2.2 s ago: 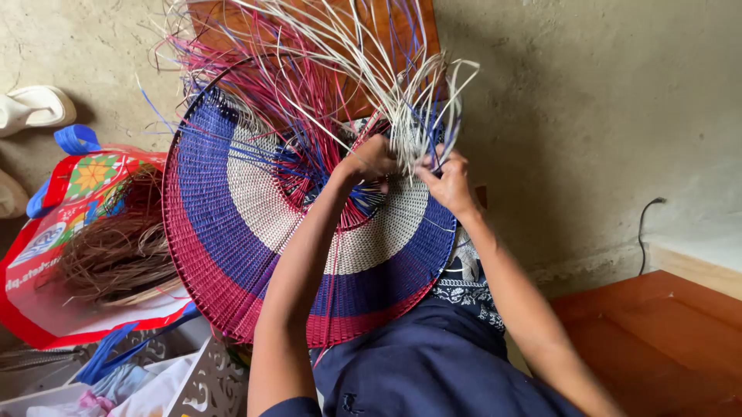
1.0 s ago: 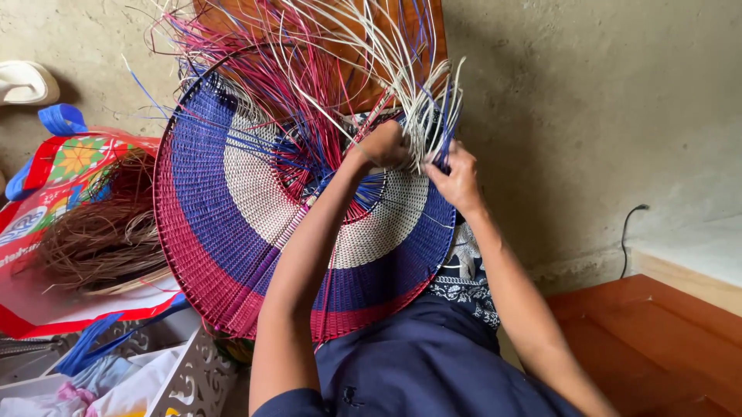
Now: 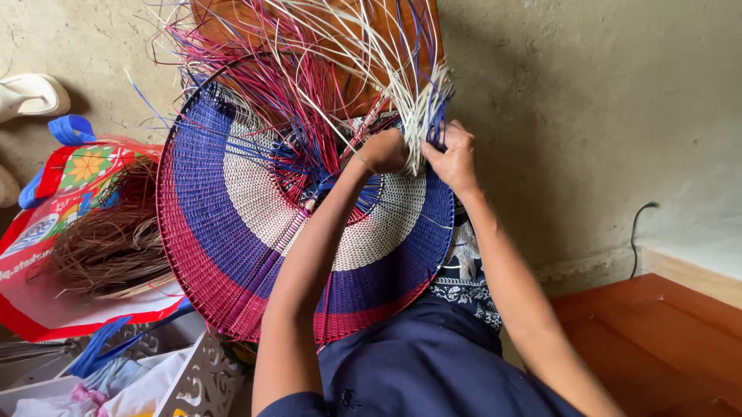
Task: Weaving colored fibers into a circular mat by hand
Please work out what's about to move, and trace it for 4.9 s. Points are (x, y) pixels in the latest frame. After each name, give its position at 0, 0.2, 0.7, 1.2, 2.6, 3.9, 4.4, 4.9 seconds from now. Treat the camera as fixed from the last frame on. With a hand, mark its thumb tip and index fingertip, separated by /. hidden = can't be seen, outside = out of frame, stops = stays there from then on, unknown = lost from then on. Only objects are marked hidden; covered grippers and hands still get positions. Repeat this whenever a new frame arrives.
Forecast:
left hand: (408, 160)/(399, 156) (410, 158)/(405, 154) (407, 161)/(402, 161) (414, 161)/(407, 158) (423, 155)/(409, 150) (426, 153)/(418, 152) (432, 164)/(410, 148) (435, 157)/(425, 150)
right hand: (417, 142)/(423, 141) (416, 157)/(427, 156) (425, 147)/(429, 145) (420, 154)/(429, 154) (421, 136)/(427, 136) (433, 153)/(438, 152) (427, 159)/(432, 158) (430, 148)/(436, 140)

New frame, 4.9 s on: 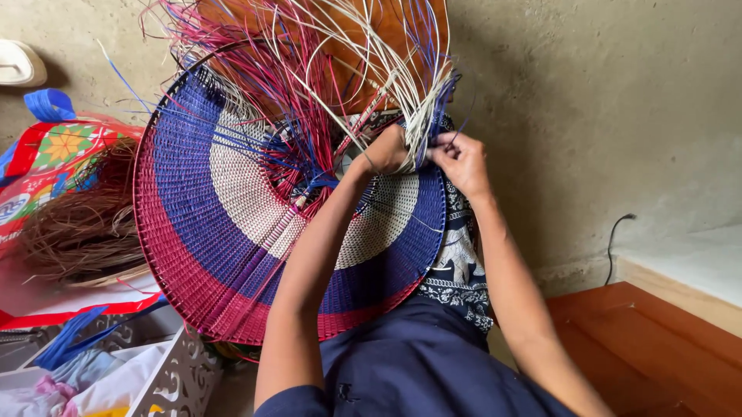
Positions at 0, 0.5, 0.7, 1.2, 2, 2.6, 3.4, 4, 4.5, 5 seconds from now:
round woven mat with red, blue and white rings: (290, 196) (289, 193) (288, 195) (286, 193) (288, 196) (296, 193) (311, 204) (323, 199) (320, 214) (309, 220)
bunch of long white and blue fibers: (420, 90) (422, 92) (419, 92) (419, 93) (419, 99) (425, 87) (431, 90) (455, 92) (471, 167) (545, 221)
left hand: (430, 160)/(420, 153) (422, 160)/(402, 153) (427, 158)/(411, 155) (428, 159)/(414, 158) (424, 160)/(404, 161) (421, 142)/(417, 140) (437, 139)/(440, 137) (432, 94)/(431, 80) (409, 85)/(410, 71) (394, 41)/(377, 23)
right hand: (427, 151)/(432, 143) (429, 150)/(438, 148) (427, 156)/(431, 149) (427, 144)/(431, 147) (430, 168)/(433, 167) (417, 176)/(458, 126) (440, 168)/(445, 159) (471, 234)/(476, 231) (502, 322)/(508, 322) (587, 401)/(580, 384)

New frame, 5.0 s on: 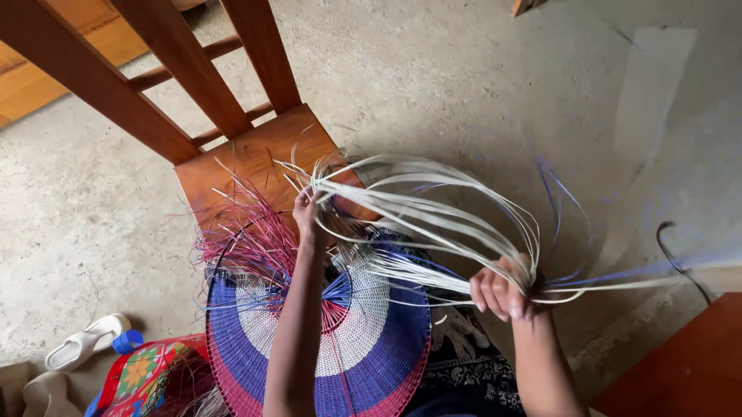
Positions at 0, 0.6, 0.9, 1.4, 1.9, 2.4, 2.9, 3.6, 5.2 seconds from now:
round woven mat with red, blue and white rings: (319, 322) (313, 338) (313, 338) (313, 338) (313, 338) (310, 328) (304, 322) (304, 329) (305, 332)
bunch of long white and blue fibers: (452, 232) (423, 263) (379, 296) outside outside outside outside outside (361, 403)
left hand: (326, 186)/(316, 183) (449, 330)/(415, 275) (403, 332)/(386, 337) outside (404, 310)/(347, 274) (405, 328)/(401, 303) (398, 341)/(403, 326) (407, 366)/(380, 331) (254, 128)/(252, 137)
right hand: (523, 324)/(520, 319) (408, 288)/(409, 300) (400, 335)/(402, 347) outside outside (399, 250)/(402, 245) (335, 205)/(333, 201) (389, 232)/(387, 228) (369, 326)/(369, 314)

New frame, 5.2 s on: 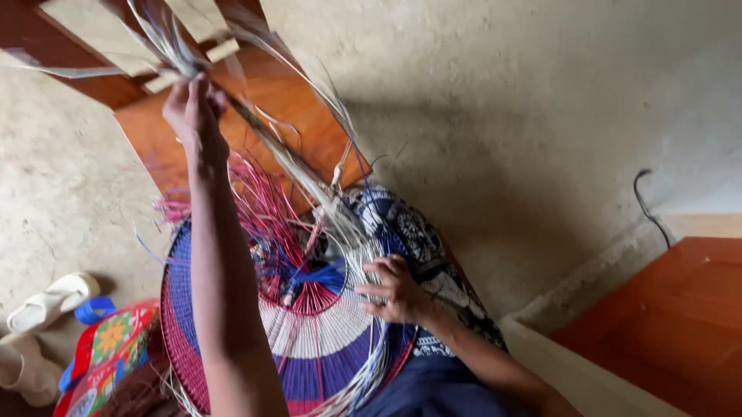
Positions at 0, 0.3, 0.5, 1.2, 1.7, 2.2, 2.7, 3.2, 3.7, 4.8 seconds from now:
round woven mat with red, blue and white rings: (290, 310) (289, 306) (291, 299) (293, 298) (294, 294) (295, 292) (295, 290) (295, 287) (296, 288) (290, 278)
left hand: (213, 76)/(211, 88) (364, 175)/(366, 178) (395, 225)/(391, 221) (387, 225)/(384, 221) (386, 217)/(381, 222) (384, 224)/(380, 222) (372, 218)/(368, 223) (383, 226)/(386, 225) (378, 221)/(370, 219) (374, 224)/(371, 229)
right hand: (360, 308)/(360, 294) (360, 309)/(359, 294) (362, 308)/(359, 292) (399, 249)/(401, 241) (398, 246)/(397, 240) (400, 250)/(398, 244) (397, 250)/(395, 246) (397, 249)/(396, 244) (398, 250)/(397, 244) (456, 181)/(450, 190)

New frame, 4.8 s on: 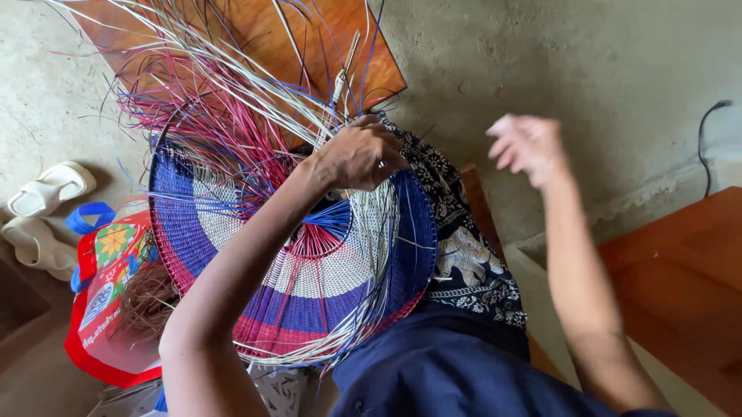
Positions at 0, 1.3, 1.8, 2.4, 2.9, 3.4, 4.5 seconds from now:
left hand: (397, 173)/(393, 178) (403, 175)/(398, 163) (399, 173)/(388, 159) (406, 164)/(397, 164) (393, 177)/(384, 166) stops
right hand: (511, 119)/(499, 128) (336, 227)/(345, 240) (411, 189)/(404, 175) (445, 114)/(432, 123) (397, 165)/(386, 153) (405, 191)/(401, 180) (436, 137)/(428, 139)

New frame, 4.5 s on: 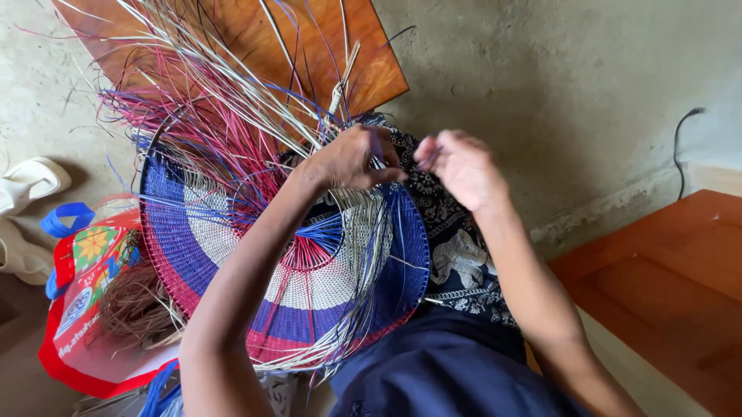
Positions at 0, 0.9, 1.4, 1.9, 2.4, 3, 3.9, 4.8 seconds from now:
left hand: (407, 178)/(393, 171) (391, 170)/(385, 161) (409, 189)/(414, 174) (385, 211)/(380, 212) (344, 220)/(342, 227) (343, 217)/(344, 226) (341, 216)/(340, 223) (295, 230)/(293, 235)
right hand: (441, 143)/(434, 144) (398, 171)/(405, 185) (485, 117)/(479, 103) (406, 196)/(401, 166) (411, 192)/(405, 172) (416, 154)/(412, 149) (355, 199)/(351, 198) (356, 201)/(361, 196)

